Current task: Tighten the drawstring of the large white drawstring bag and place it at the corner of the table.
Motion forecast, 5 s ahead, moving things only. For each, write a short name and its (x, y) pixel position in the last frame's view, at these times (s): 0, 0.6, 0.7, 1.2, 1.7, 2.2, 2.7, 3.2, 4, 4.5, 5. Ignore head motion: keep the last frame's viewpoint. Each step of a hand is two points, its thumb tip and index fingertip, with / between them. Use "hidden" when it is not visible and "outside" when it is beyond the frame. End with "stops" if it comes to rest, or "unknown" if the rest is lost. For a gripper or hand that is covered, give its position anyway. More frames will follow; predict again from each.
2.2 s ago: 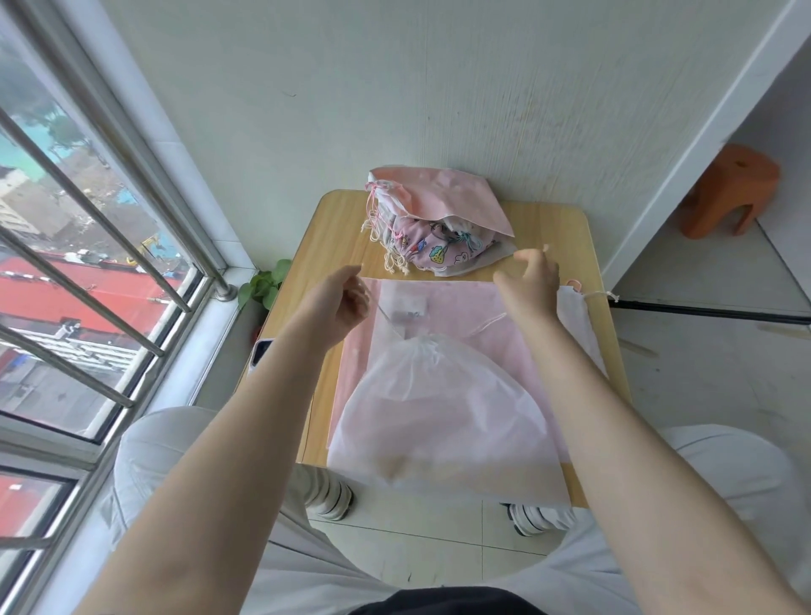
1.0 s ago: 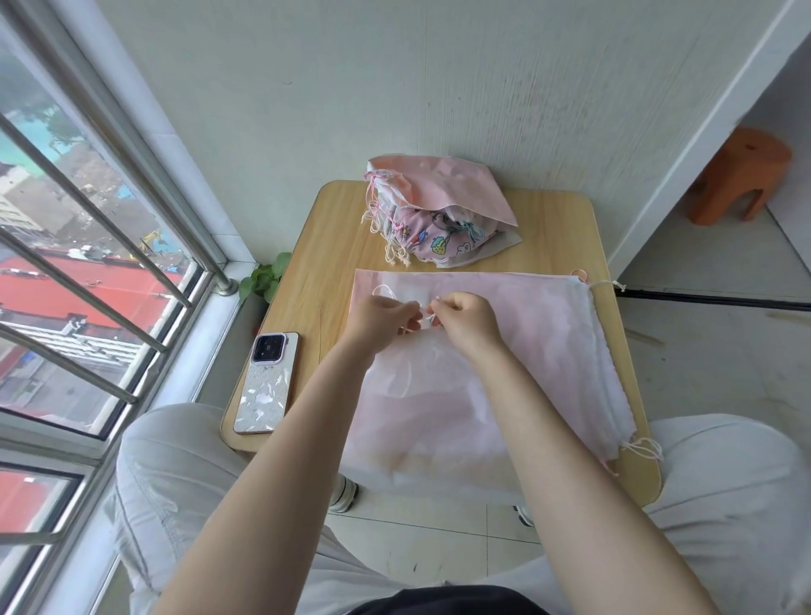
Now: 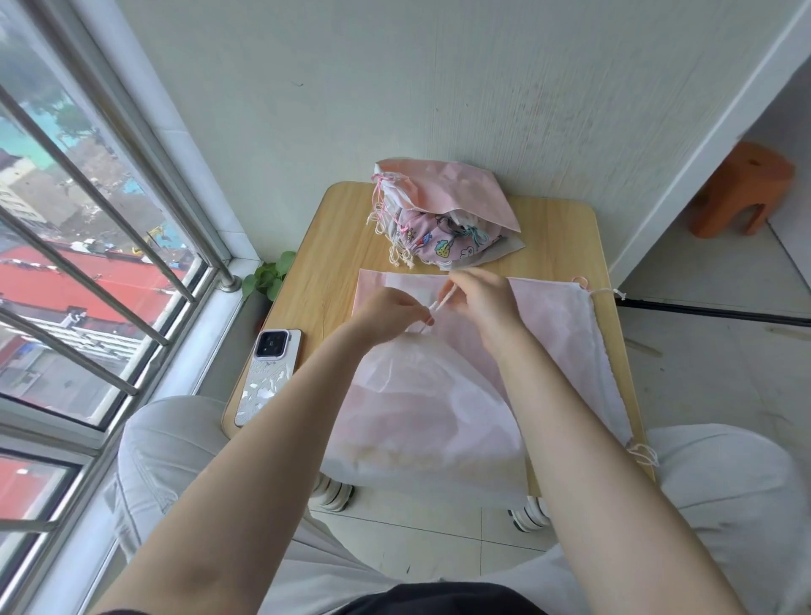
large white drawstring bag: (427, 421) (432, 409) (432, 406) (430, 410) (429, 408) (422, 404) (423, 408) (424, 410) (432, 411) stops
left hand: (426, 308)/(430, 321) (422, 286)/(425, 297) (423, 290)/(422, 297) (415, 307)/(422, 298) (404, 303)/(408, 292) (403, 296)/(394, 288) (415, 303)/(417, 298) (401, 287)/(406, 293) (372, 288)/(380, 290) (376, 290)/(355, 239) (413, 309)/(406, 309)
right hand: (452, 282)/(445, 289) (431, 293)/(439, 311) (430, 296)/(433, 310) (428, 312)/(428, 324) (414, 310)/(418, 311) (419, 304)/(403, 297) (426, 309)/(431, 295) (481, 251)/(466, 249) (437, 308)/(438, 310) (450, 295)/(442, 297) (441, 297)/(438, 298)

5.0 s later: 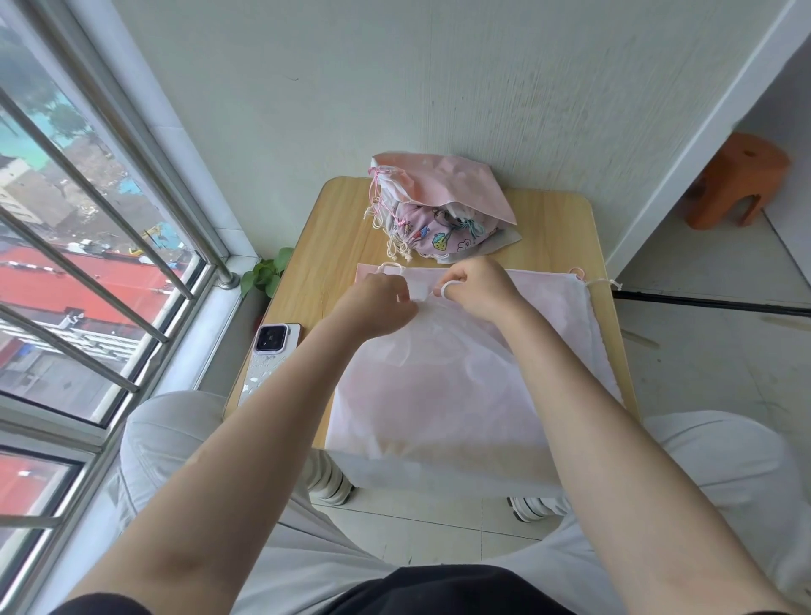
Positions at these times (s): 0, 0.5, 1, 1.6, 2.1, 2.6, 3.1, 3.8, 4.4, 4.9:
left hand: (411, 301)/(404, 301) (419, 303)/(406, 327) (399, 288)/(400, 306) (416, 286)/(403, 299) (409, 284)/(426, 301) (395, 286)/(407, 290) (415, 282)/(402, 294) (415, 301)/(407, 292) (428, 292)/(420, 296) (411, 280)/(397, 291)
right hand: (439, 289)/(436, 290) (438, 290)/(434, 293) (438, 298)/(444, 308) (414, 290)/(432, 299) (442, 274)/(420, 251) (440, 293)/(439, 291) (412, 300)/(422, 287) (423, 287)/(417, 292) (420, 297)/(412, 302) (425, 292)/(435, 295)

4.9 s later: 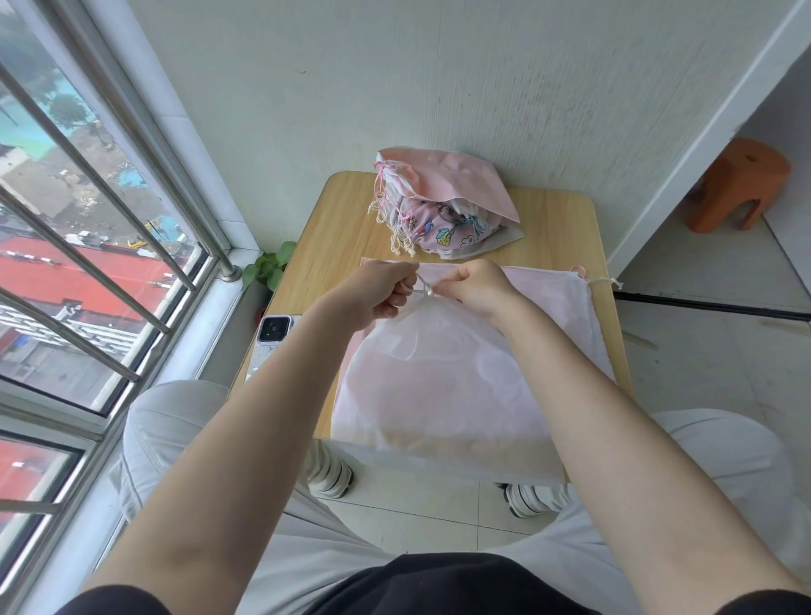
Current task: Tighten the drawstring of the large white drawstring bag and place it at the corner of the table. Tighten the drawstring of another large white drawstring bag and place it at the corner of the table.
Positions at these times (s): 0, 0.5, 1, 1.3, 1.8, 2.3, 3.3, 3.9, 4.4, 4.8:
large white drawstring bag: (441, 393) (445, 393) (487, 294) (431, 112) (430, 142) stops
large white drawstring bag with labels: (498, 355) (498, 355) (498, 355) (498, 355) (498, 355) (480, 352) (444, 361) (455, 352) (444, 352) (446, 352)
left hand: (415, 274)/(402, 283) (405, 287)/(375, 291) (428, 207)/(409, 211) (384, 151)/(379, 159) (376, 159)/(376, 188) (416, 267)/(421, 272) (394, 274)/(399, 283) (374, 230)/(386, 280) (363, 239)/(357, 272) (376, 216)/(387, 230)
right hand: (429, 285)/(439, 288) (447, 273)/(463, 279) (467, 159)/(481, 143) (476, 156)/(477, 133) (456, 172)/(471, 163) (508, 279)/(503, 275) (518, 262)/(535, 258) (435, 257)/(428, 258) (413, 265)/(405, 265) (416, 266)/(411, 270)

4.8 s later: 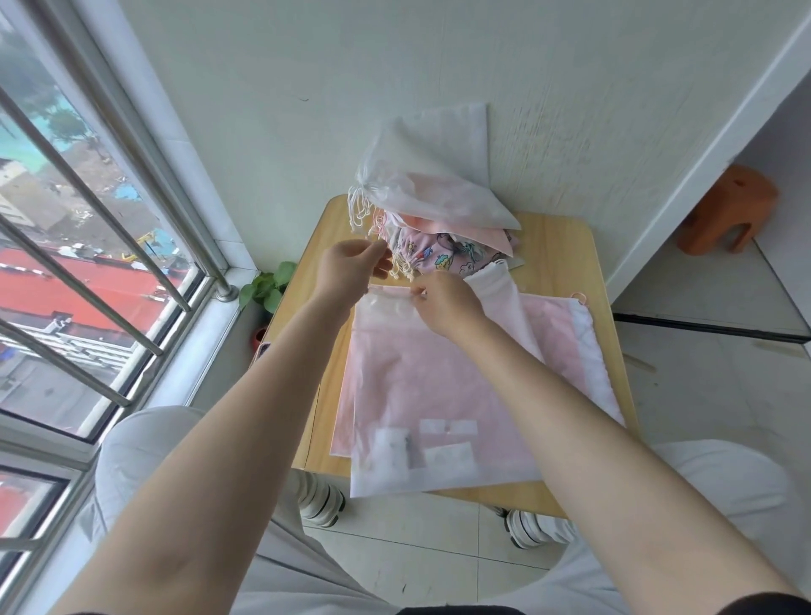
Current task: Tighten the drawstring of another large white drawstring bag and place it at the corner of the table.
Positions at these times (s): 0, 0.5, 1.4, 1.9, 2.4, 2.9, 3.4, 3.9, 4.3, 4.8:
large white drawstring bag with labels: (450, 385) (458, 398) (441, 388) (437, 396) (443, 404) (443, 402) (438, 393) stops
left hand: (379, 245)/(389, 258) (384, 318)/(376, 341) (330, 307)/(334, 328) (308, 313)/(320, 301) (336, 291)/(354, 295) (369, 299)/(366, 324) (335, 320)/(334, 338) (399, 290)/(395, 305) (422, 254)/(422, 271) (383, 298)/(391, 309)
right hand: (417, 294)/(412, 297) (482, 307)/(476, 290) (549, 295)/(537, 294) (527, 313)/(527, 301) (534, 293)/(539, 307) (489, 283)/(499, 318) (510, 294)/(508, 316) (433, 281)/(456, 303) (410, 297)/(428, 308) (430, 248)/(433, 271)

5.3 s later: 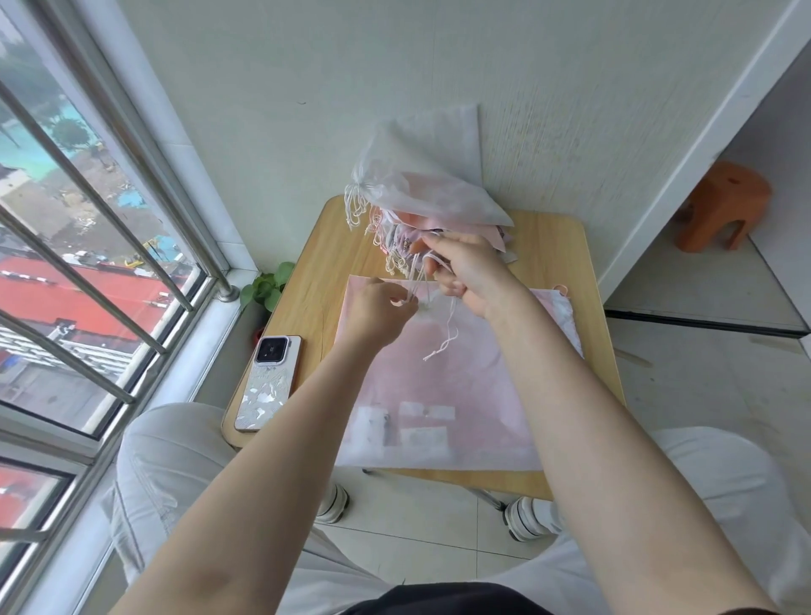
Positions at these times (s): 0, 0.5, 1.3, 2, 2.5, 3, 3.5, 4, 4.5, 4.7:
large white drawstring bag with labels: (437, 387) (435, 391) (428, 401) (436, 403) (432, 401) (431, 404) (431, 405) (439, 398) stops
left hand: (414, 298)/(409, 300) (405, 307)/(403, 321) (388, 297)/(391, 311) (413, 312)/(389, 328) (414, 293)/(420, 305) (431, 302)/(429, 315) (412, 295)/(412, 314) (415, 304)/(415, 304) (422, 312)/(412, 302) (417, 305)/(411, 296)
right hand: (425, 236)/(412, 251) (486, 251)/(487, 223) (444, 303)/(442, 302) (435, 297)/(442, 293) (433, 297)/(443, 308) (412, 261)/(414, 272) (419, 282)/(443, 300) (424, 324)/(423, 331) (427, 292)/(418, 288) (415, 309)/(415, 292)

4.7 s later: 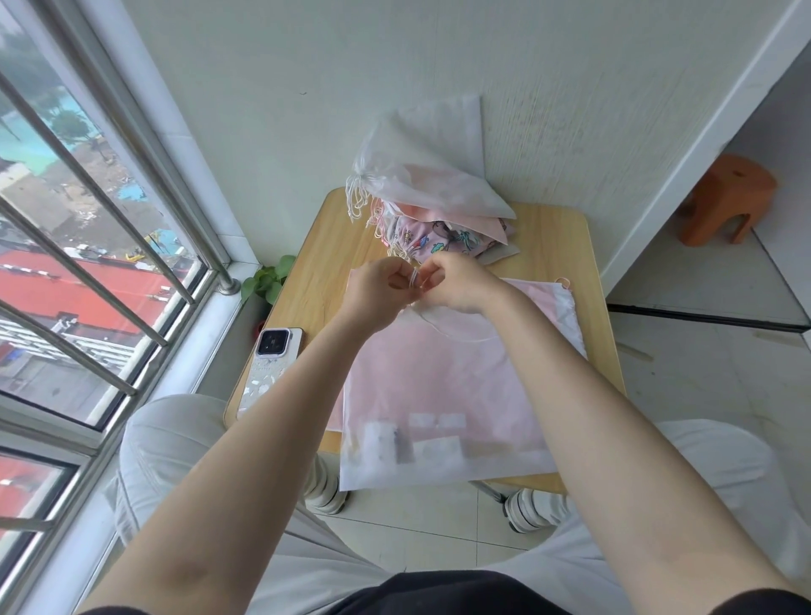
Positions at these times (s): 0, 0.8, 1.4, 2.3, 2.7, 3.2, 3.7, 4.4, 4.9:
large white drawstring bag with labels: (441, 396) (440, 410) (440, 407) (429, 414) (426, 409) (429, 413) (430, 414) (429, 412) (438, 410)
left hand: (418, 297)/(413, 288) (405, 281)/(407, 289) (403, 290)/(404, 307) (366, 297)/(381, 309) (369, 295)/(385, 268) (400, 321)/(388, 327) (425, 302)/(432, 310) (413, 294)/(429, 310) (401, 289)/(411, 302)
right hand: (416, 302)/(416, 284) (416, 295)/(419, 295) (463, 205)/(465, 213) (423, 326)/(416, 336) (422, 328)/(434, 345) (434, 322)/(425, 330) (432, 322)/(427, 331) (430, 254)/(408, 229) (435, 292)/(435, 293)

